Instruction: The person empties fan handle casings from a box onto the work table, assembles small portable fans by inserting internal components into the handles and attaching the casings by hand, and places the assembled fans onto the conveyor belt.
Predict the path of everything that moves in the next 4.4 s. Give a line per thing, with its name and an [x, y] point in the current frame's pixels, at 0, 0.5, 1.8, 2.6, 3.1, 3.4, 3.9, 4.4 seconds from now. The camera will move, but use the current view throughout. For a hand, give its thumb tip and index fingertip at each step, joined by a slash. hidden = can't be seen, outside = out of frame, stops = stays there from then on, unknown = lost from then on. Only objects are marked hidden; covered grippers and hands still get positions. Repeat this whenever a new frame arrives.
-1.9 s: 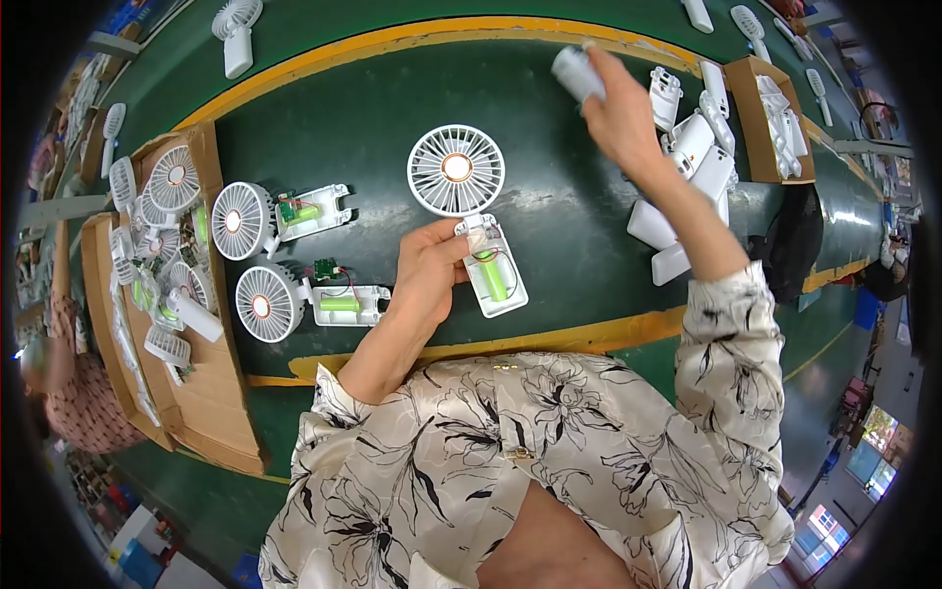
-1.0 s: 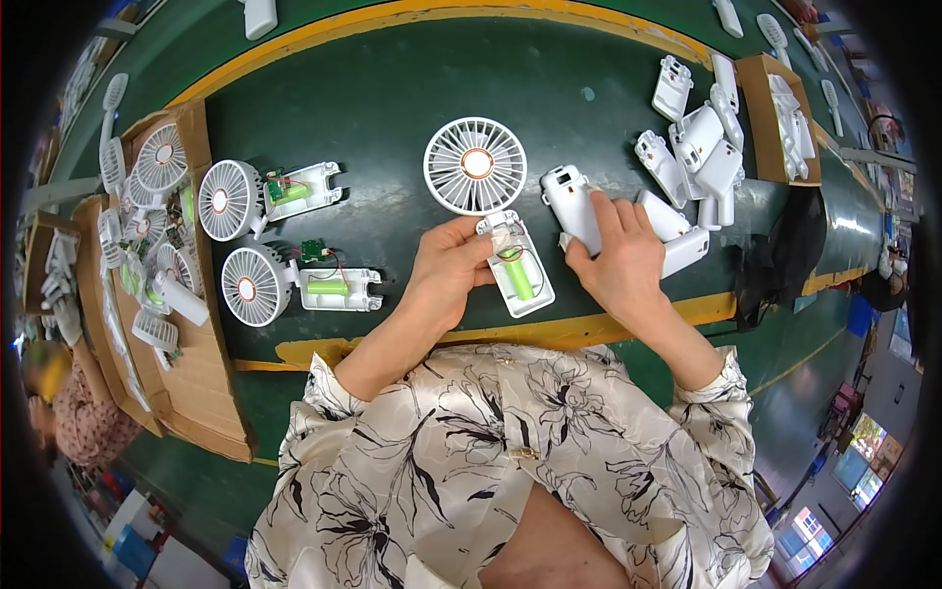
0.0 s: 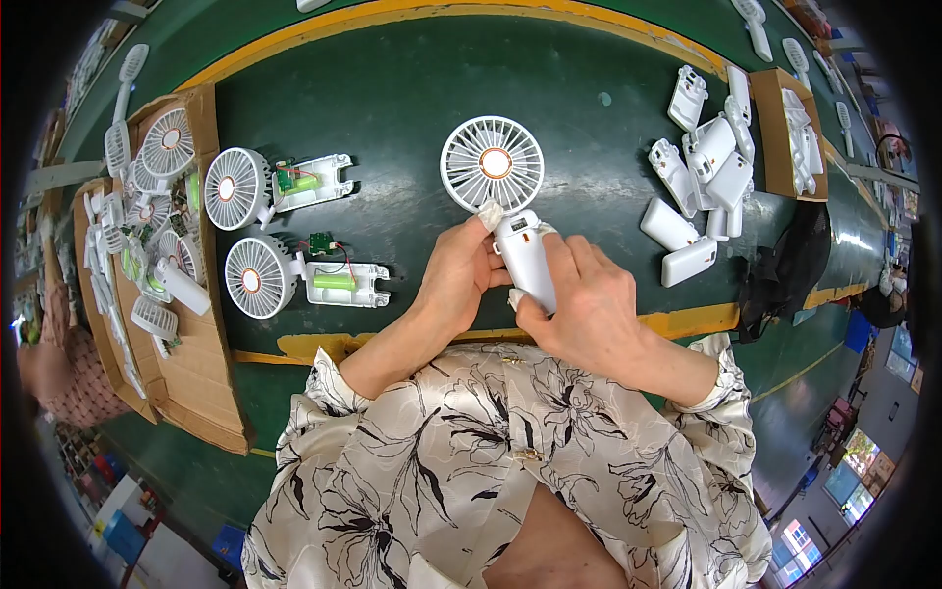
white portable fan: [506, 206] [506, 204] [505, 194] outside outside stops
white handle cover: [528, 261] [525, 258] [514, 245] outside outside stops
white portable fan: [274, 187] [274, 187] [274, 187] [274, 187] [287, 210] [427, 124] [571, 146] [612, 145]
left hand: [488, 204]/[523, 218] [517, 217]/[530, 220] [519, 233]/[527, 207] [497, 305]/[516, 266] [491, 316]/[515, 288] [495, 314]/[520, 278] [471, 176]/[483, 130] [523, 228]/[541, 197]
right hand: [540, 297]/[551, 240] [536, 294]/[551, 239] [516, 260]/[509, 239] outside [244, 214]/[228, 149] [446, 98]/[470, 65] [651, 165]/[657, 120] [688, 150]/[702, 115]

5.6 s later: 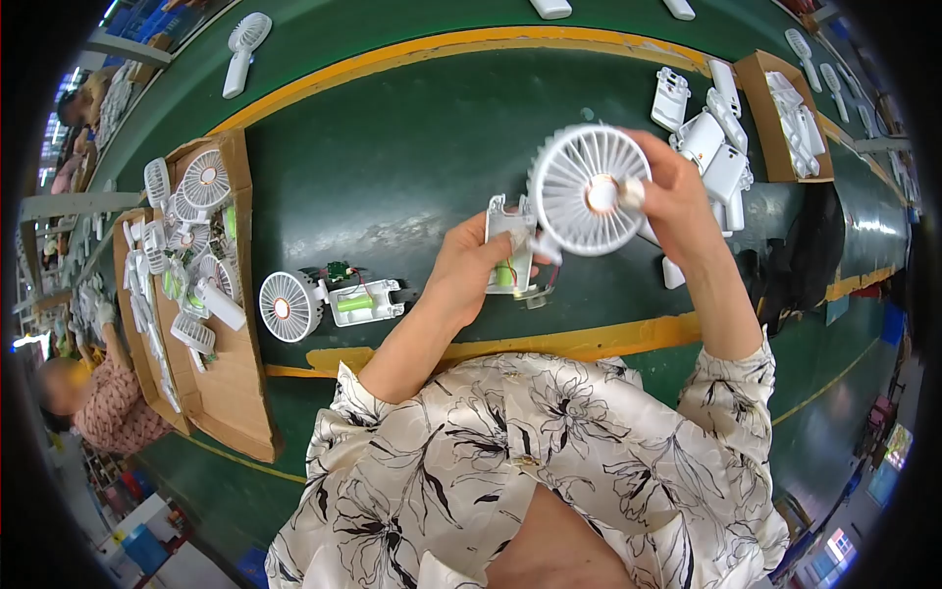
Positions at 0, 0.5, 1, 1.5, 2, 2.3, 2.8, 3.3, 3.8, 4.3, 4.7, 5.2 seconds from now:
white portable fan: [556, 221] [541, 220] [475, 190] [474, 192] [467, 190] [493, 199] [506, 210] [509, 208] [507, 199] [510, 206] stops
left hand: [515, 237]/[529, 219] [534, 253]/[542, 224] [478, 192]/[496, 201] [470, 203]/[490, 201] [464, 192]/[483, 199] [484, 208]/[503, 202] [496, 223]/[518, 224] [492, 219]/[518, 217] [497, 206]/[519, 206] [497, 206]/[518, 205] [487, 203]/[519, 203] [483, 204]/[515, 204]
right hand: [616, 187]/[601, 137] [581, 174]/[559, 141] [545, 238]/[546, 209] [542, 237]/[537, 219] [545, 226]/[546, 201] [513, 238]/[508, 221] [513, 234]/[516, 218] [527, 238]/[523, 228] [541, 257]/[540, 250] [545, 245]/[538, 233] [548, 220]/[536, 213] [545, 221]/[532, 211]

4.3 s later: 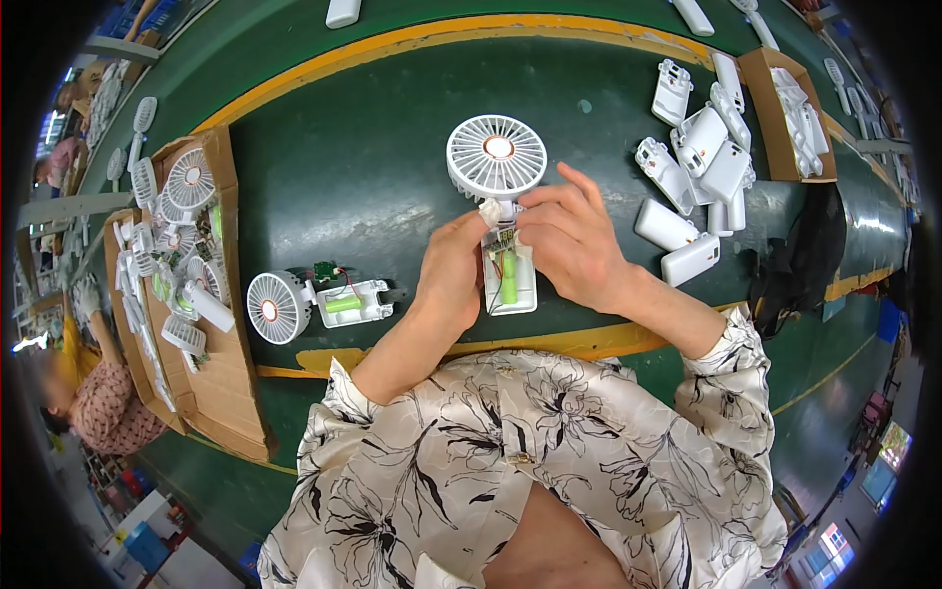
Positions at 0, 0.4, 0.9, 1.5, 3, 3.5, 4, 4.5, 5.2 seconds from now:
white portable fan: [502, 203] [497, 207] [494, 207] [496, 209] [468, 191] [459, 189] [475, 192] [480, 193] [463, 206]
left hand: [487, 206]/[510, 204] [477, 203]/[512, 202] [473, 203]/[507, 203] [479, 210]/[502, 213] [483, 206]/[495, 194] [478, 208]/[488, 188] [488, 219]/[498, 202] [492, 219]/[498, 204] [468, 227]/[486, 213]
right hand: [538, 247]/[531, 236] [542, 221]/[529, 215] [539, 222]/[525, 213] [535, 237]/[522, 222] [517, 251]/[527, 187] [499, 241]/[544, 180] [530, 242]/[563, 166] [540, 248]/[534, 199] [653, 83]/[665, 69]

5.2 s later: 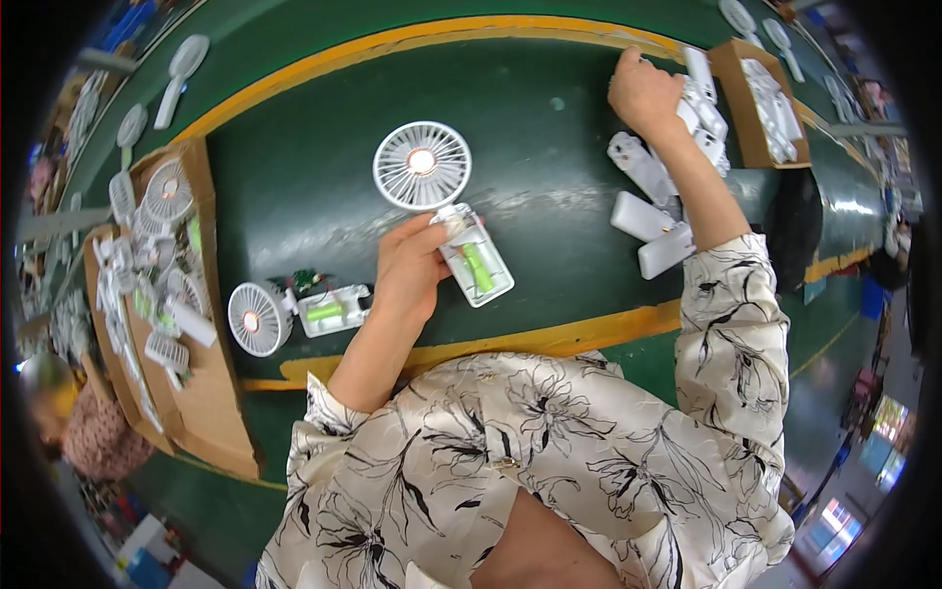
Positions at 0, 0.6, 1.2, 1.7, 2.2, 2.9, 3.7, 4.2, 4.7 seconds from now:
white portable fan: [440, 206] [460, 211] [465, 211] [461, 212] [477, 208] [469, 204] [442, 197] [447, 191] outside
white handle cover: [648, 71] [546, 175] [550, 198] [469, 272] [489, 254] [489, 255] [484, 250] [486, 242] outside
left hand: [446, 226]/[464, 212] [452, 233]/[468, 225] [452, 225]/[470, 222] [394, 213]/[466, 221] [403, 208]/[458, 211] [458, 219]/[470, 216] [447, 213]/[463, 196] [465, 229]/[462, 194] [473, 287]/[482, 238]
right hand: [625, 78]/[636, 64] [556, 179]/[548, 137] [550, 231]/[560, 179] [487, 313]/[474, 258] [483, 288]/[482, 231] [478, 286]/[483, 229] [459, 268]/[468, 243] [465, 254]/[463, 238] outside

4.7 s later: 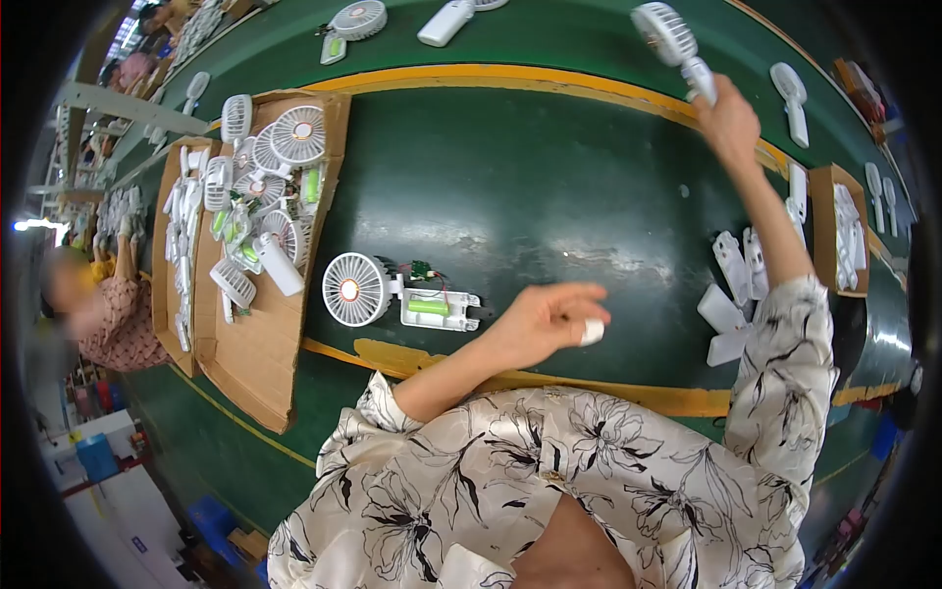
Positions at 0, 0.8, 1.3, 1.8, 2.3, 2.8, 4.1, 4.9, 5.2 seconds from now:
white portable fan: [680, 52] [709, 65] stops
white portable fan: [349, 29] [380, 17] [465, 44] [640, 274] [641, 283] [619, 279] [614, 276] [616, 280] [620, 286]
left hand: [588, 331]/[606, 291] [372, 29]/[357, 33] [465, 84]/[474, 67] [597, 320]/[615, 290] [595, 330]/[612, 305] [581, 304]/[596, 301] [592, 301]/[601, 287] [598, 285]/[603, 295] [604, 301]/[602, 313]
right hand: [696, 94]/[711, 83] [632, 240]/[638, 199] [712, 207]/[740, 144] unknown

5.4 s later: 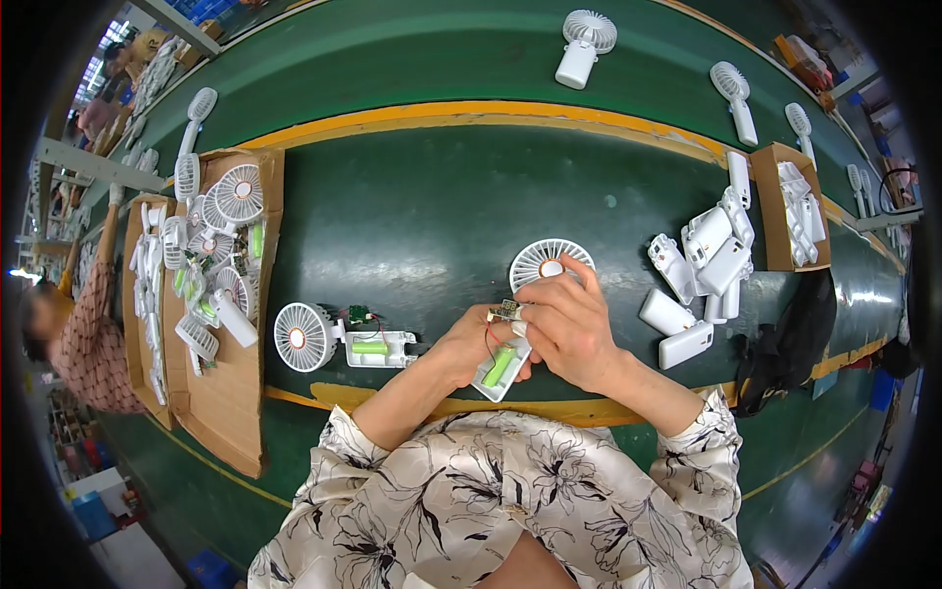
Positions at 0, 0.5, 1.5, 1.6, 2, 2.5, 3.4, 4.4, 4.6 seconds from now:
white portable fan: [528, 309] [523, 290] [526, 286] [525, 287] [523, 288] [524, 290] [531, 295] [508, 276] [515, 278]
left hand: [527, 324]/[532, 335] [512, 294]/[531, 297] [510, 285]/[535, 292] [510, 286]/[535, 293] [509, 286]/[533, 295] [509, 292]/[530, 300] [527, 313]/[536, 310] [518, 296]/[528, 280] [518, 300]/[527, 284]
right hand: [532, 323]/[531, 316] [540, 341]/[539, 330] [566, 307]/[557, 298] [565, 307]/[554, 297] [562, 308]/[552, 296] [555, 330]/[546, 309] [554, 325]/[550, 314] [559, 325]/[579, 276] [561, 334]/[573, 285]

